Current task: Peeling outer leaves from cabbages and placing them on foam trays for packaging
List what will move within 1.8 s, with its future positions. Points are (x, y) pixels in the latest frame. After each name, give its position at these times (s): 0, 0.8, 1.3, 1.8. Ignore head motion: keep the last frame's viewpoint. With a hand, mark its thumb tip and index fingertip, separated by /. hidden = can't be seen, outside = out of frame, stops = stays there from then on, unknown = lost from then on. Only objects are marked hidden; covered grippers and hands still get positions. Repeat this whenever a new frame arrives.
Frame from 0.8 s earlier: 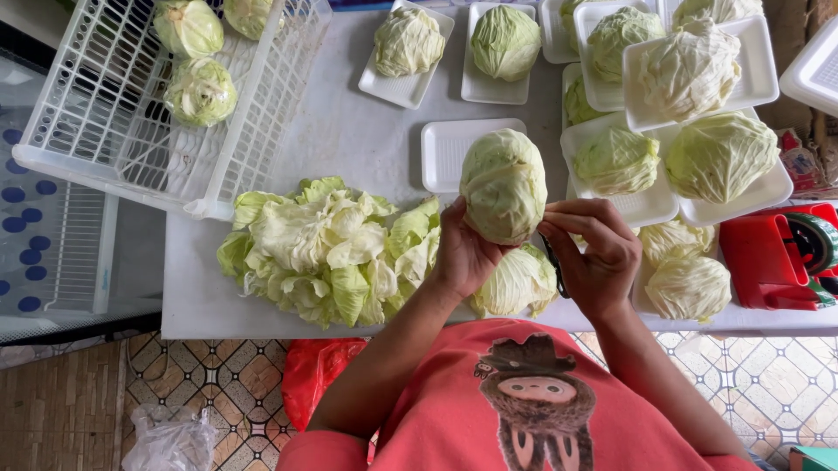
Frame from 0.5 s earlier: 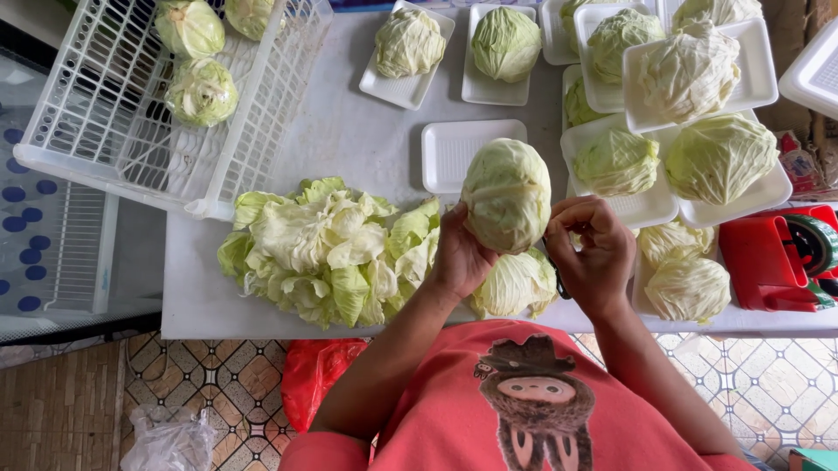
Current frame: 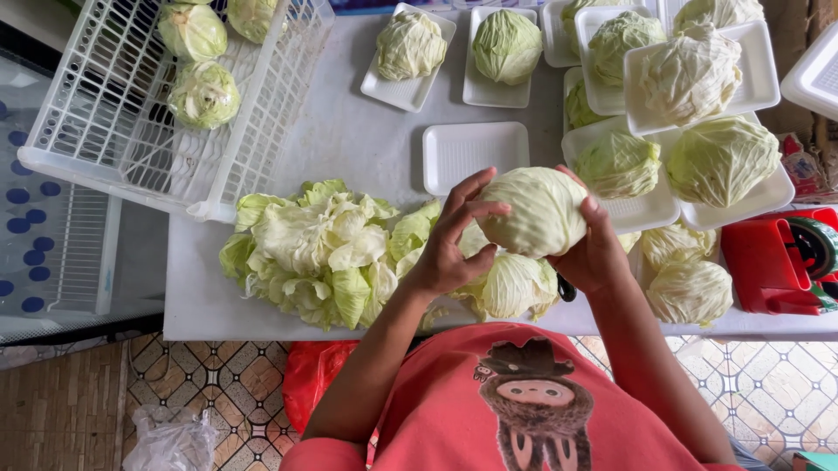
pale green peeled cabbage: (532, 211) (483, 150) (480, 153) (500, 145)
white foam tray: (475, 157) (475, 157) (476, 160) (497, 151)
left hand: (492, 244)/(498, 194) (475, 140)/(458, 152) (454, 146)/(422, 154) (472, 149)/(458, 159)
right hand: (590, 199)/(558, 168) (540, 219)/(537, 197) (543, 225)/(534, 213) (554, 255)/(555, 246)

